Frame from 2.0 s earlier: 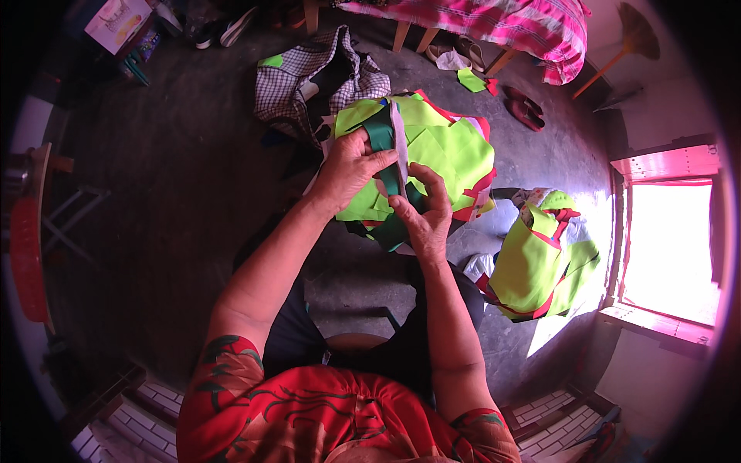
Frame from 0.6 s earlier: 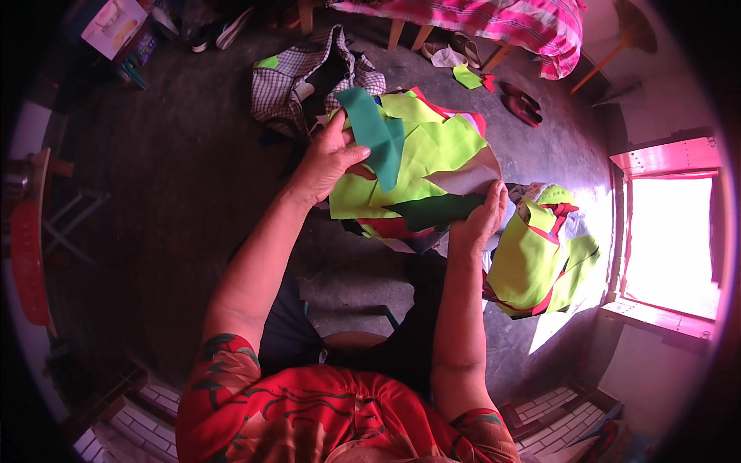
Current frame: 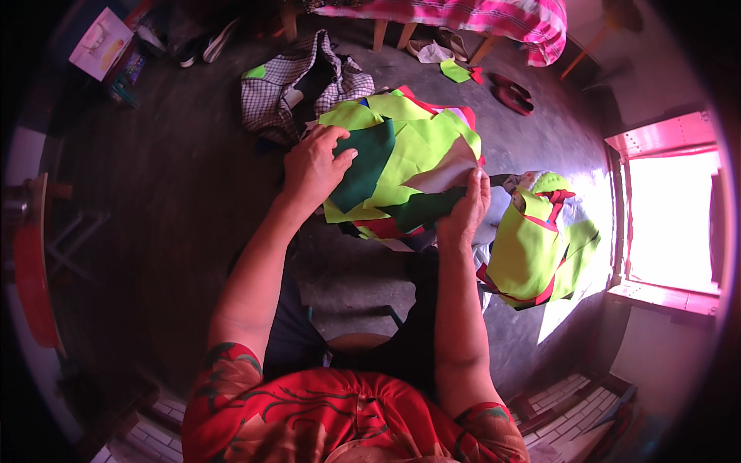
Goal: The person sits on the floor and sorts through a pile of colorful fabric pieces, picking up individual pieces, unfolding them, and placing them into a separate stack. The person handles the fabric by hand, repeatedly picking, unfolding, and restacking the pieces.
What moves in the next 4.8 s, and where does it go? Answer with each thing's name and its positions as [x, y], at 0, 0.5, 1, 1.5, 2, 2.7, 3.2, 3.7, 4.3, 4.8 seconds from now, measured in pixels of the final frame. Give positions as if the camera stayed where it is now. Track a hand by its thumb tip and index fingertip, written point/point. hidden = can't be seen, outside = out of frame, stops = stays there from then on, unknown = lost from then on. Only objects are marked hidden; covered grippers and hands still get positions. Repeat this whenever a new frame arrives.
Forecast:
dark green fabric piece: [362, 163] [348, 153] stops
light grey fabric piece: [448, 170] [423, 170] [418, 175] [406, 176] [404, 176] [405, 175] [409, 174] [425, 168] [419, 165] [409, 174]
dark green fabric piece: [424, 208] [409, 210] [412, 215] [403, 213] [402, 213] [402, 214] [403, 214] [409, 212] [404, 213] [402, 214]
left hand: [352, 156]/[343, 138] outside outside/[281, 459] outside outside/[293, 462] [292, 461]/outside [374, 407]/[407, 379] [377, 174]/[370, 163] [367, 184]/[360, 177] [378, 136]/[386, 139]
right hand: [476, 170]/[468, 170] [447, 162]/[439, 162] [441, 162]/[430, 164] [430, 162]/[418, 165] [429, 162]/[418, 164] [428, 162]/[418, 165] [437, 165]/[429, 164] [449, 167]/[441, 166] [441, 165]/[432, 165] [438, 167]/[430, 169]

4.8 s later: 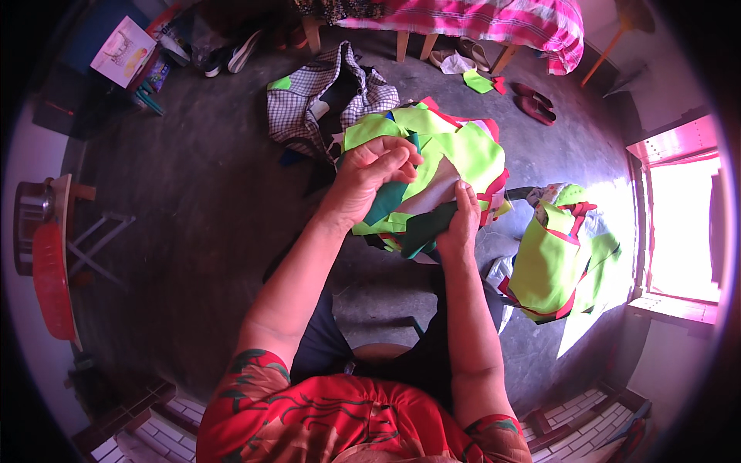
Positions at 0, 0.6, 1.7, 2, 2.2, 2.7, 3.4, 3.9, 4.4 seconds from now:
light grey fabric piece: [434, 189] [438, 190] [435, 189] [440, 186] [435, 194] [424, 172] [418, 175] [456, 174] [451, 175]
dark green fabric piece: [426, 228] [428, 229] [426, 229] [427, 227] [426, 228] [426, 228] [419, 226] [432, 215] [428, 209]
left hand: [403, 153]/[411, 155] [423, 164]/[415, 151] [416, 160]/[419, 143] [428, 160]/[428, 159] [420, 165]/[428, 187] [418, 173]/[416, 143] [401, 153]/[405, 133] [430, 210]/[426, 181] [433, 220]/[436, 190]
right hand: [462, 182]/[454, 184] [464, 184]/[455, 185] [460, 185]/[452, 182] [465, 181]/[456, 177] [464, 179]/[454, 173] [462, 179]/[449, 175] [454, 180]/[443, 169] [478, 183]/[461, 167] [478, 182]/[466, 164]

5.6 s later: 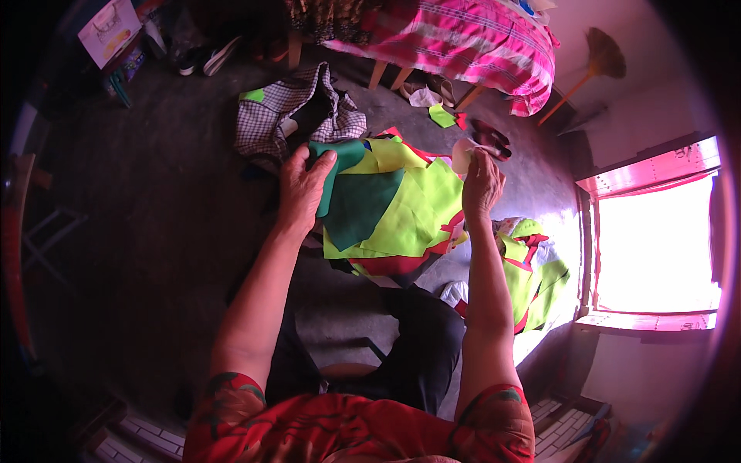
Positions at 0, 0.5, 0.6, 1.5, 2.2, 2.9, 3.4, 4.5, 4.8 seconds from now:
light grey fabric piece: [465, 155] [409, 155] [411, 157] [417, 160] stops
dark green fabric piece: [337, 162] [338, 164] [342, 167] [389, 218] [399, 226] stops
neon yellow-green fabric piece: [518, 287] [518, 287] [518, 287] [518, 287] [518, 287] [518, 287] [518, 287] [494, 292] [494, 291]
left hand: [333, 152]/[332, 157] [339, 154]/[338, 156] [341, 156]/[342, 155] [381, 208]/[386, 189] [367, 214]/[378, 187] [360, 239]/[377, 217] stops
right hand: [471, 161]/[473, 152] [414, 177]/[419, 164] [418, 178]/[420, 167] [425, 213]/[425, 202] [428, 234]/[444, 210] [393, 242]/[407, 219] [413, 246]/[435, 216] [496, 314]/[519, 313] [500, 314]/[518, 309]

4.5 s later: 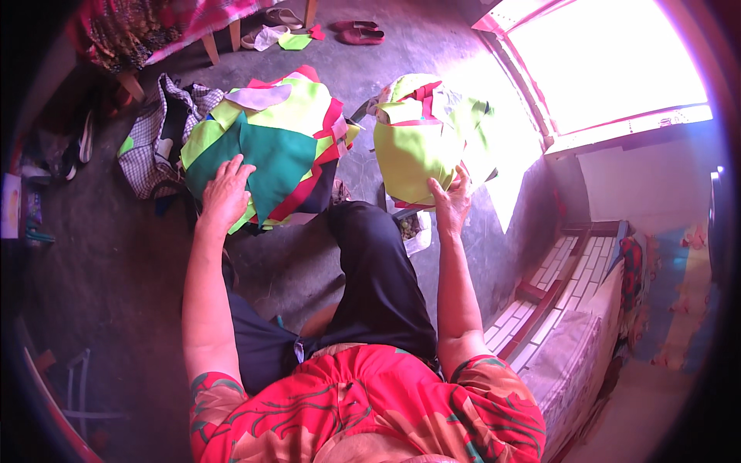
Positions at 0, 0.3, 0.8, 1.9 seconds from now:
neon yellow-green fabric piece: [416, 163] [415, 162] [420, 169] [418, 180]
right hand: [431, 184]/[458, 170] [435, 181]/[453, 167] [457, 182]/[471, 166] [454, 191]/[459, 188]

